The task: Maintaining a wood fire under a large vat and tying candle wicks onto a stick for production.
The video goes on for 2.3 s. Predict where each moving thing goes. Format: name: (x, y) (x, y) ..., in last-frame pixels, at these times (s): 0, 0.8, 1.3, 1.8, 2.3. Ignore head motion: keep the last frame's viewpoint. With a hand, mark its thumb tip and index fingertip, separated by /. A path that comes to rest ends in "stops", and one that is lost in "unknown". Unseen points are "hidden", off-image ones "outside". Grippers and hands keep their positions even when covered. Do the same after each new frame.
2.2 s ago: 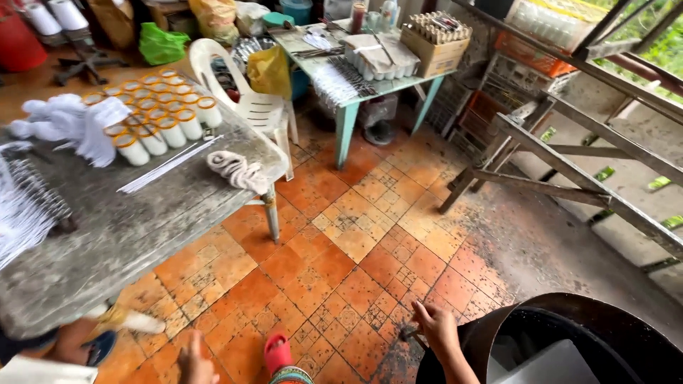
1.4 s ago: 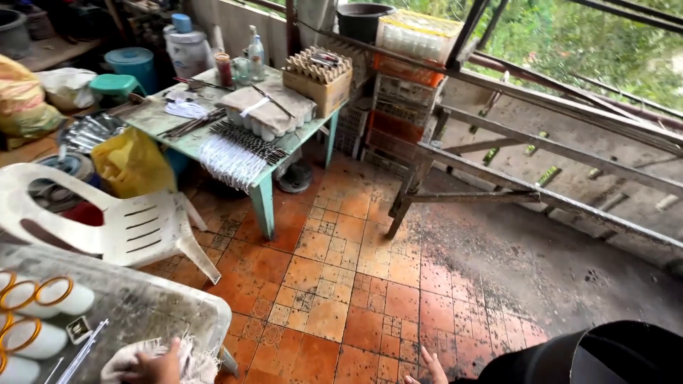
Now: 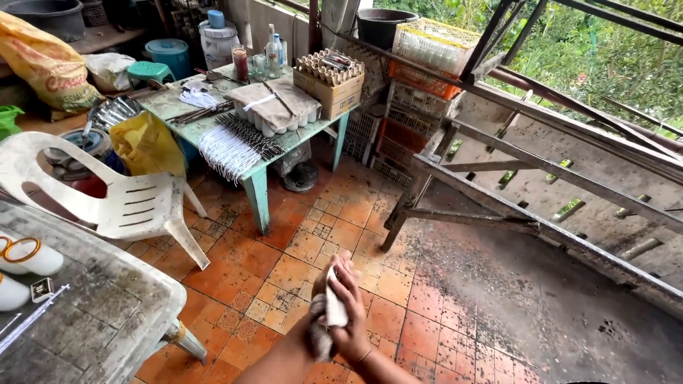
off-white rag: (329, 311) (352, 309) (323, 308) (191, 311) outside
left hand: (318, 259)/(324, 248) (355, 321)/(362, 309) (344, 315)/(331, 278) (266, 332)/(260, 296) (90, 355)/(75, 334)
right hand: (320, 316)/(324, 281) (361, 272)/(320, 268) (356, 274)/(323, 272) (261, 277)/(231, 296) (219, 278)/(220, 276)

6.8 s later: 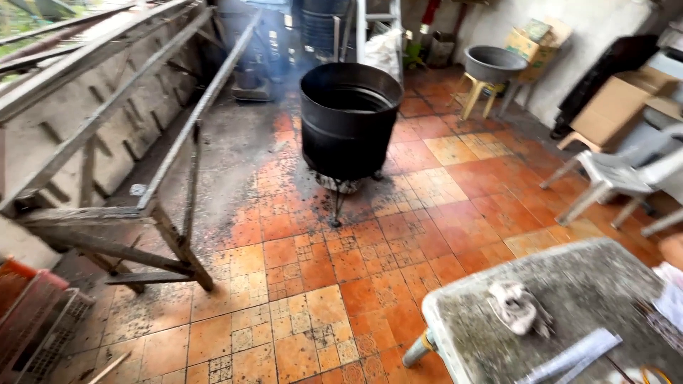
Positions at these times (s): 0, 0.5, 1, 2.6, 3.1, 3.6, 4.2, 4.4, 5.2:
long wooden stick: hidden hidden (372, 267) hidden outside outside outside outside outside

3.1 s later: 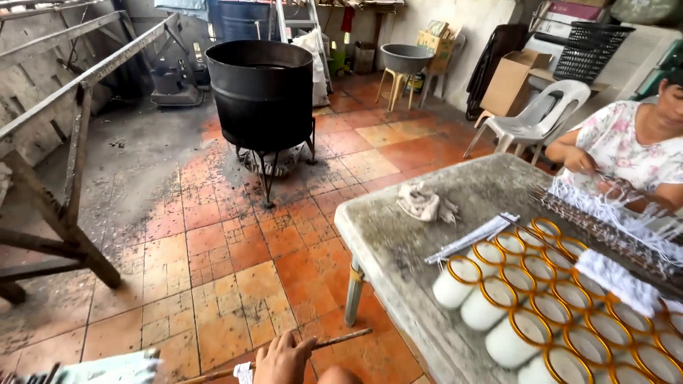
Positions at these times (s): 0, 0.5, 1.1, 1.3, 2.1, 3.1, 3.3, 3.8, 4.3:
long wooden stick: (240, 369) outside outside outside (257, 358) (301, 254) (266, 283) (244, 338) (230, 325)
bundle of white wicks: (244, 373) outside outside outside (274, 369) (310, 288) (282, 337) (267, 375) (259, 355)
left hand: (302, 356)/(315, 342) outside/(324, 381) outside/(298, 374) outside/(289, 373) outside/(215, 355) (225, 364)/(225, 371) (176, 371)/(185, 354) (185, 373)/(171, 356) (266, 372)/(202, 324)

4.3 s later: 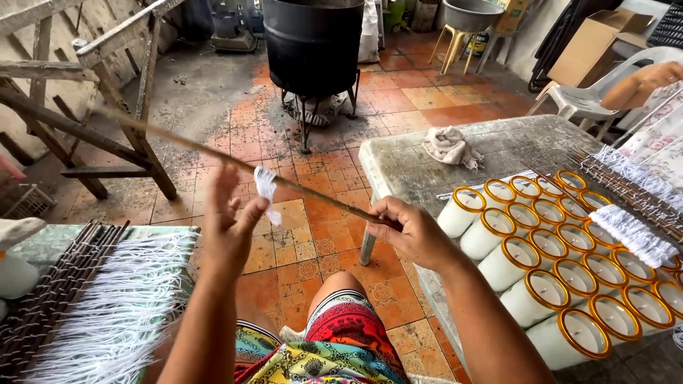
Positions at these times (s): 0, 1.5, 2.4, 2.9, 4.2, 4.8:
long wooden stick: (248, 169) (233, 221) (242, 229) (183, 228) (213, 148) (197, 167)
bundle of white wicks: (266, 192) (327, 257) (295, 252) (301, 247) (333, 239) (334, 257)
left hand: (268, 198)/(228, 165) (305, 234)/(325, 241) (270, 222)/(292, 229) (285, 225)/(306, 229) (330, 249)/(338, 255) (317, 241)/(320, 240)
right hand: (372, 227)/(369, 223) (345, 254)/(344, 229) (447, 199)/(445, 176) (324, 260)/(317, 222) (339, 237)/(332, 238) (341, 242)/(343, 243)

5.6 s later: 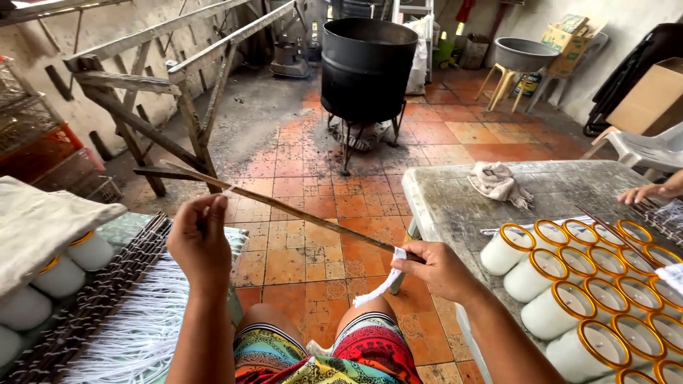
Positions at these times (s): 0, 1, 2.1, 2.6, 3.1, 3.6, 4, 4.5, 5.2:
long wooden stick: (288, 210) (308, 199) (280, 204) (305, 205) (308, 203) (336, 196) (332, 193) (328, 204) (329, 203)
bundle of white wicks: (388, 277) (399, 273) (388, 282) (400, 281) (406, 280) (411, 278) (404, 273) (421, 280) (419, 284)
single white wick: (227, 194) (269, 205) (224, 195) (243, 186) (245, 185) (276, 209) (271, 195) (277, 212) (265, 174)
single white wick: hidden hidden (367, 258) (319, 271) (307, 271) (286, 212) (285, 202) (290, 221) (280, 182)
single white wick: hidden hidden hidden hidden hidden hidden hidden (380, 263) (287, 226)
left hand: (221, 198)/(219, 200) (343, 284)/(342, 271) (352, 247)/(353, 248) (273, 199)/(276, 200) (260, 200)/(264, 195) (324, 298)/(324, 300) (413, 270)/(407, 260) (373, 236)/(375, 239) (286, 191)/(285, 193)
right hand: (395, 262)/(395, 266) (404, 267)/(399, 251) (394, 264)/(392, 263) (406, 262)/(403, 260) (412, 260)/(410, 259) (417, 260)/(414, 258) (412, 256)/(410, 253) (418, 265)/(416, 260) (421, 262)/(420, 261)

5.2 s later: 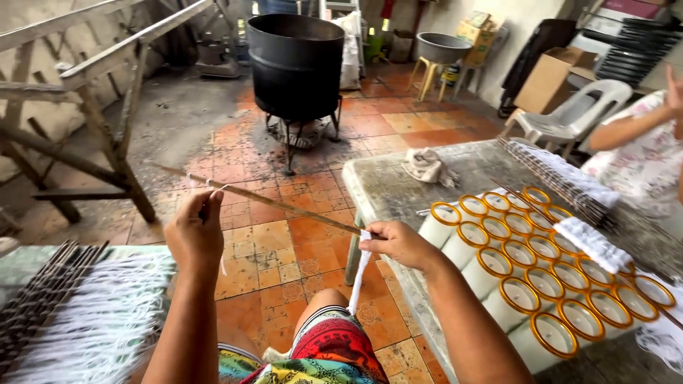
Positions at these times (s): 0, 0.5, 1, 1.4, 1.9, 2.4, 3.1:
long wooden stick: (265, 201) (256, 205) (256, 193) (248, 190) (245, 179) (256, 189) (257, 206)
bundle of white wicks: (361, 267) (356, 271) (349, 254) (345, 275) (344, 255) (346, 267) (350, 270)
single white wick: (190, 178) (193, 231) (204, 203) (194, 213) (198, 193) (192, 208) (194, 224)
single white wick: (208, 185) (212, 222) (219, 208) (214, 216) (217, 202) (210, 213) (210, 229)
single white wick: (222, 229) (228, 225) (226, 211) (221, 219) (225, 206) (218, 216) (219, 232)
single white wick: hidden hidden hidden hidden hidden (326, 280) (319, 260)
left hand: (217, 194)/(216, 196) (240, 249)/(243, 249) (347, 267)/(346, 250) (341, 254)/(339, 253) (341, 254)/(341, 256) (332, 244)/(332, 251) (295, 232)/(303, 237)
right hand: (360, 246)/(360, 245) (358, 249)/(358, 250) (351, 249)/(349, 238) (347, 248)/(346, 246) (341, 251)/(343, 247) (339, 255)/(340, 248) (347, 259)/(348, 254)

